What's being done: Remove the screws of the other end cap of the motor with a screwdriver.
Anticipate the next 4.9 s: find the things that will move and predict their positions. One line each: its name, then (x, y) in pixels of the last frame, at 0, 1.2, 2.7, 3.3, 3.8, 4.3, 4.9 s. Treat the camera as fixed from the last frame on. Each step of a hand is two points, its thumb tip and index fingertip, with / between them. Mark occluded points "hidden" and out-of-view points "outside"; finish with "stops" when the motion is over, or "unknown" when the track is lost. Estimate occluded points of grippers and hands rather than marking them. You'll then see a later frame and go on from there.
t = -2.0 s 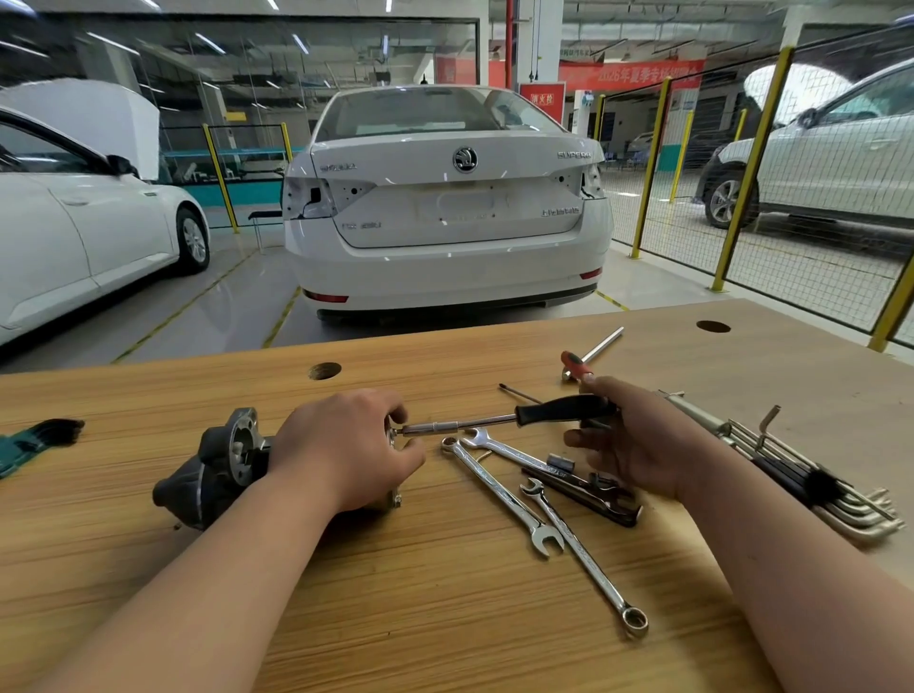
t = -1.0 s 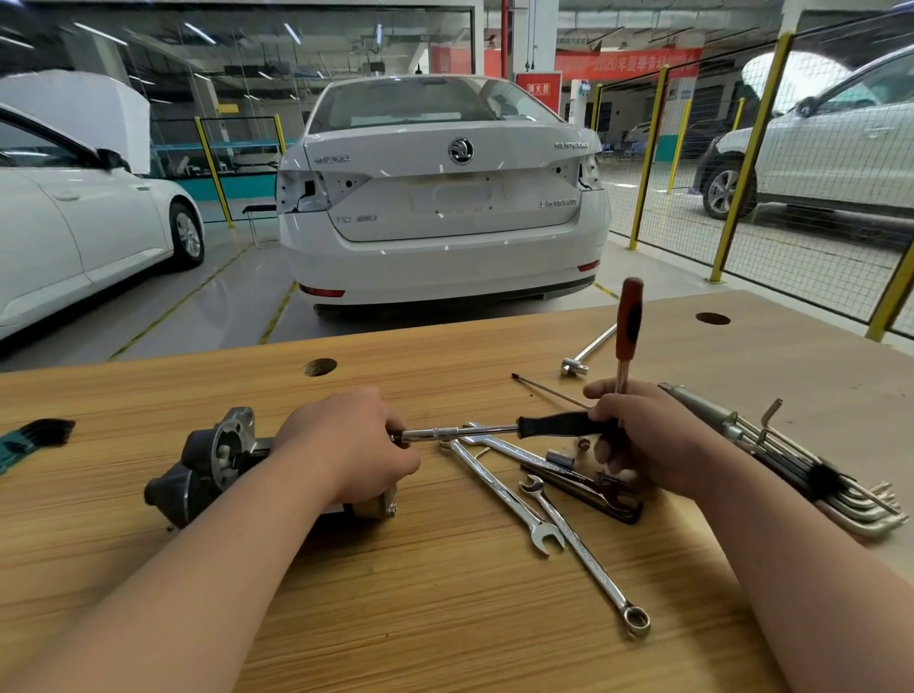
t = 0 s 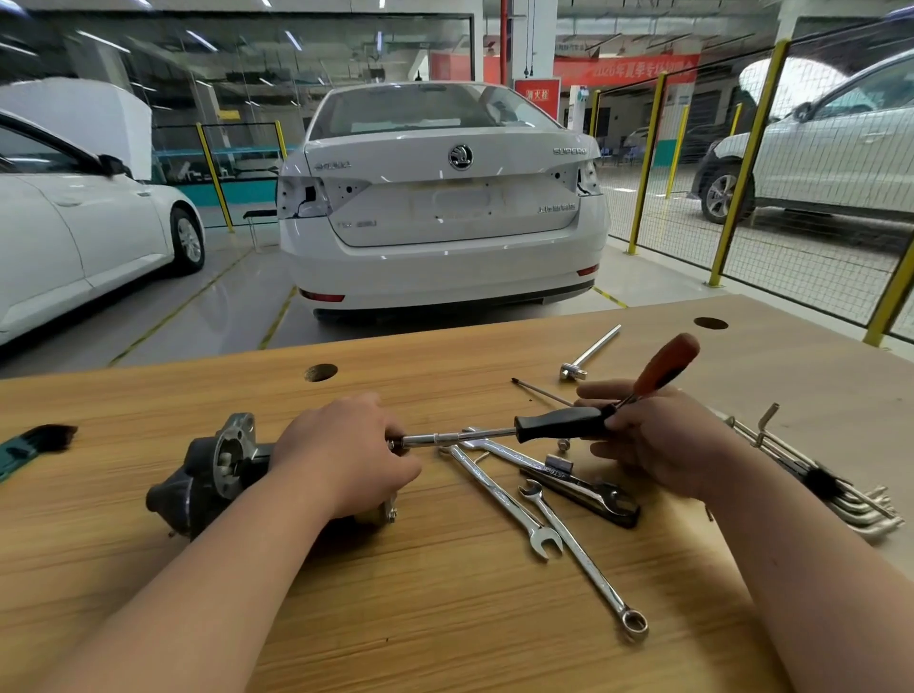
dark metal starter motor: (271, 480) (272, 479) (272, 483) (263, 498) stops
left hand: (418, 449)/(411, 441) (420, 447)/(410, 421) (421, 454)/(413, 435) (409, 439)/(392, 452) (418, 451)/(403, 442) (414, 459)/(408, 448) (421, 463)/(413, 438)
right hand: (605, 429)/(572, 401) (585, 430)/(569, 392) (602, 432)/(583, 409) (591, 392)/(577, 407) (583, 399)/(570, 409) (589, 426)/(575, 400) (601, 414)/(582, 400)

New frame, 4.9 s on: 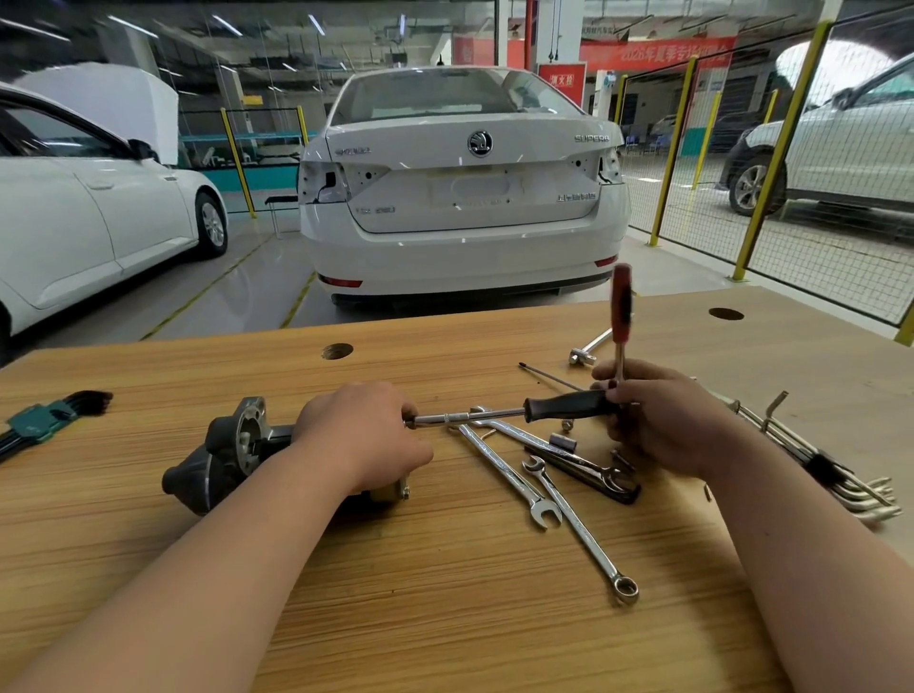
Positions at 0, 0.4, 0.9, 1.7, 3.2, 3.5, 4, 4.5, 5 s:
right hand: (605, 396)/(587, 382) (607, 404)/(586, 379) (599, 365)/(594, 417) (596, 385)/(586, 398) (601, 373)/(585, 394) (607, 374)/(588, 399) (616, 413)/(586, 393) (606, 372)/(590, 399) (619, 426)/(583, 402)

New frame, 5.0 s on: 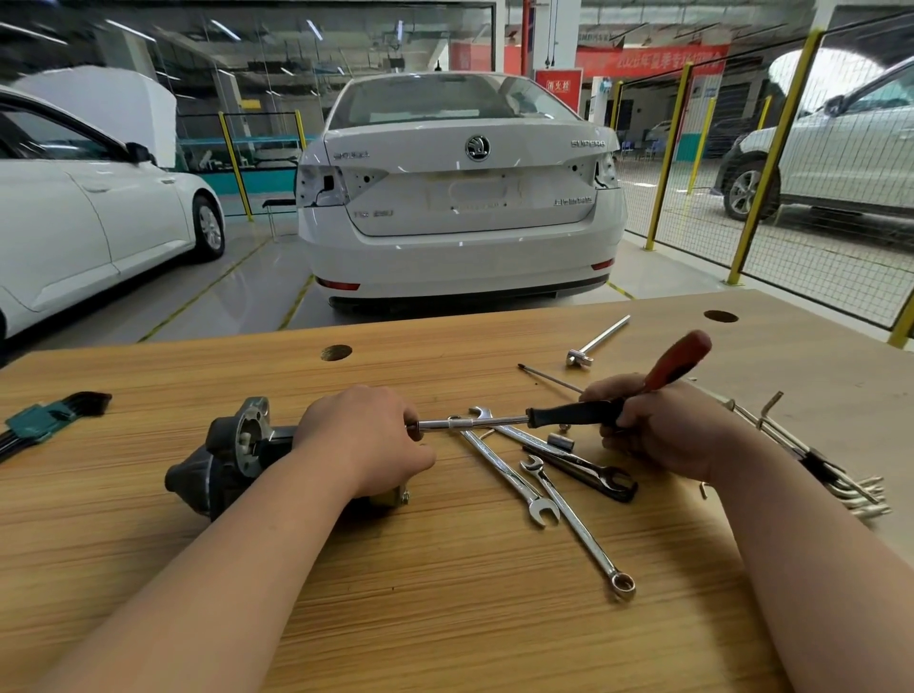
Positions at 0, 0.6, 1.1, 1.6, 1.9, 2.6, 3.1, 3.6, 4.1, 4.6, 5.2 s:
right hand: (616, 425)/(580, 402) (610, 372)/(592, 398) (616, 424)/(578, 400) (595, 370)/(579, 391) (602, 370)/(585, 390) (594, 375)/(587, 392) (595, 390)/(583, 401) (602, 382)/(589, 393) (599, 416)/(580, 387) (608, 362)/(586, 399) (609, 428)/(590, 395)

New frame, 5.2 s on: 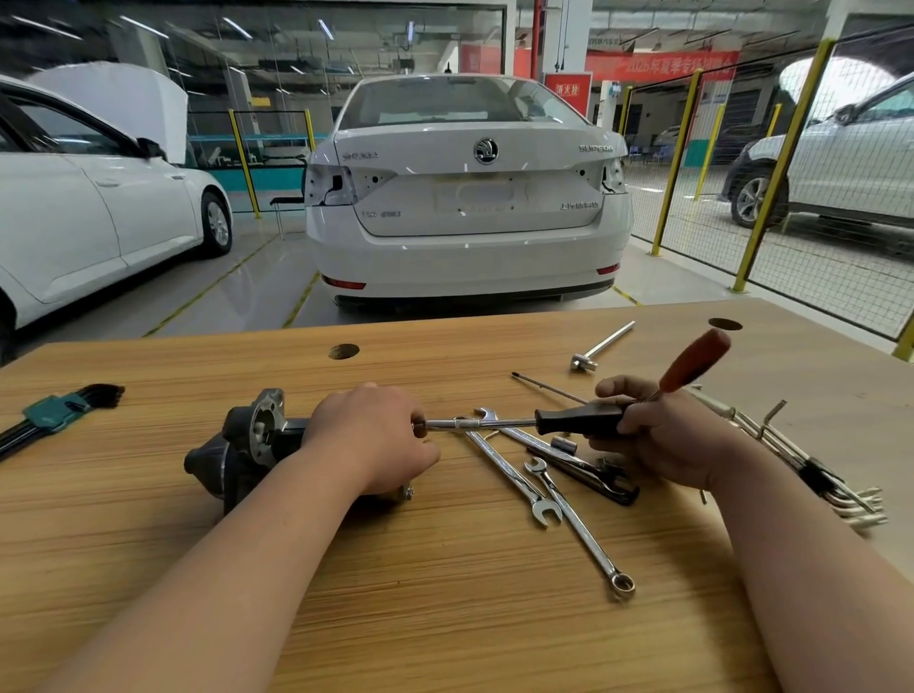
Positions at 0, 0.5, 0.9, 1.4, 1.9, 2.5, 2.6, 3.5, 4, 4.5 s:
left hand: (440, 436)/(429, 418) (422, 413)/(425, 429) (442, 414)/(430, 424) (444, 417)/(432, 426) (453, 430)/(433, 422) (456, 461)/(436, 414) (455, 466)/(437, 424) (443, 443)/(427, 412) (443, 434)/(425, 399) (445, 449)/(429, 404)
right hand: (612, 432)/(594, 399) (594, 411)/(583, 413) (595, 381)/(583, 385) (610, 356)/(592, 416) (598, 385)/(593, 413) (607, 421)/(593, 410) (604, 387)/(596, 432) (593, 406)/(580, 373) (609, 362)/(595, 394) (596, 412)/(589, 376)

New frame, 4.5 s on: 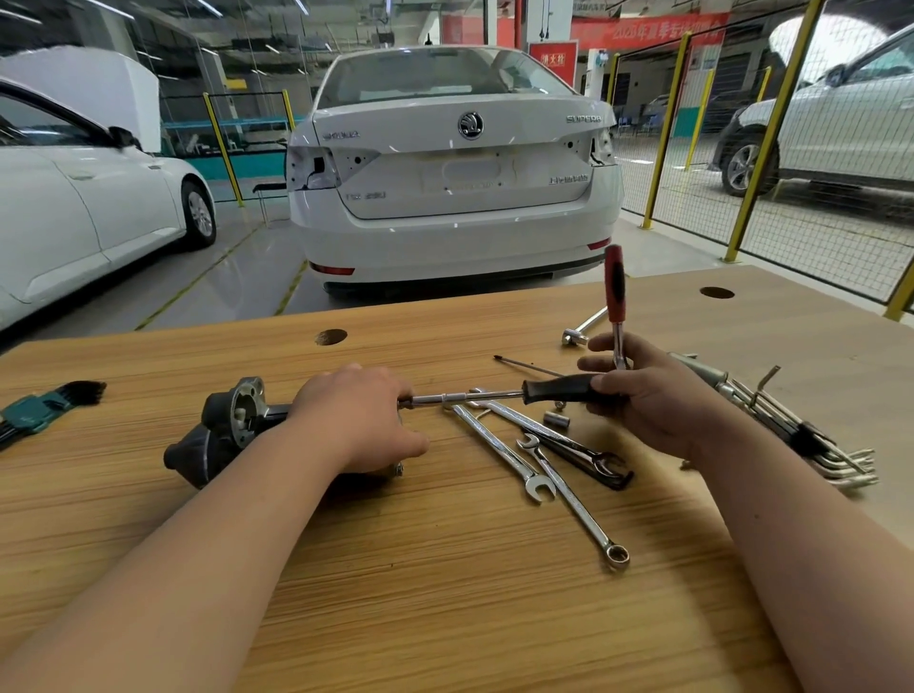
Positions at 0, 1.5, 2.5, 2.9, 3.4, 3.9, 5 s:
right hand: (588, 386)/(579, 350) (608, 337)/(585, 369) (587, 373)/(580, 350) (585, 364)/(578, 353) (588, 385)/(577, 343) (596, 360)/(583, 342) (594, 390)/(579, 351)

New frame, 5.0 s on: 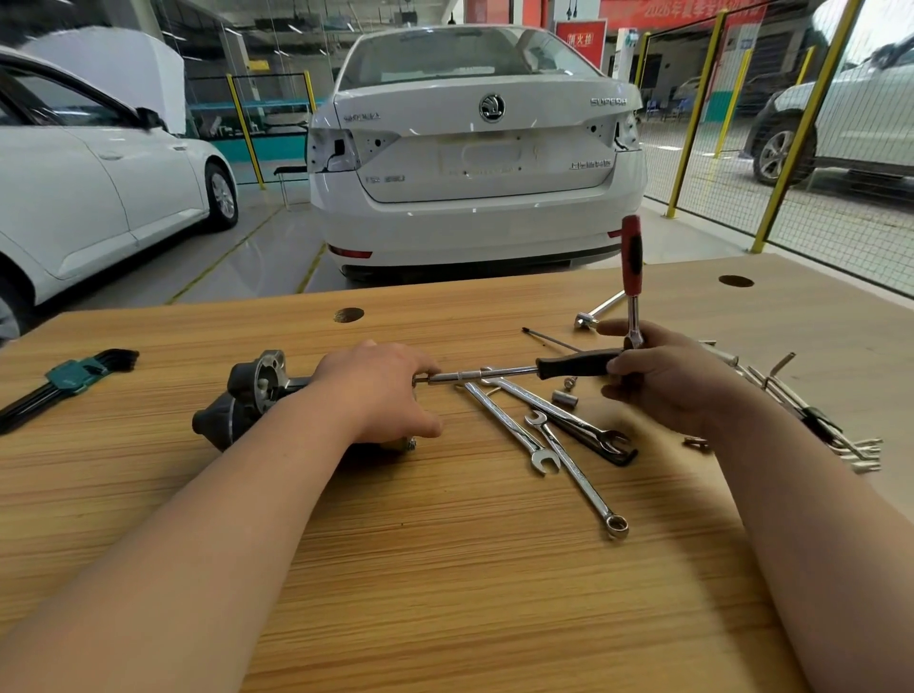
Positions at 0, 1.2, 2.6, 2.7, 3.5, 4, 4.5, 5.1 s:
left hand: (449, 417)/(444, 357) (423, 362)/(425, 386) (419, 368)/(421, 392) (421, 368)/(424, 389) (426, 372)/(434, 384) (446, 390)/(434, 388) (455, 398)/(435, 384) (462, 393)/(442, 370)
right hand: (602, 370)/(589, 332) (598, 347)/(592, 351) (601, 362)/(593, 331) (603, 341)/(593, 331) (602, 329)/(593, 322) (605, 352)/(595, 325) (602, 340)/(594, 333) (605, 336)/(597, 330)

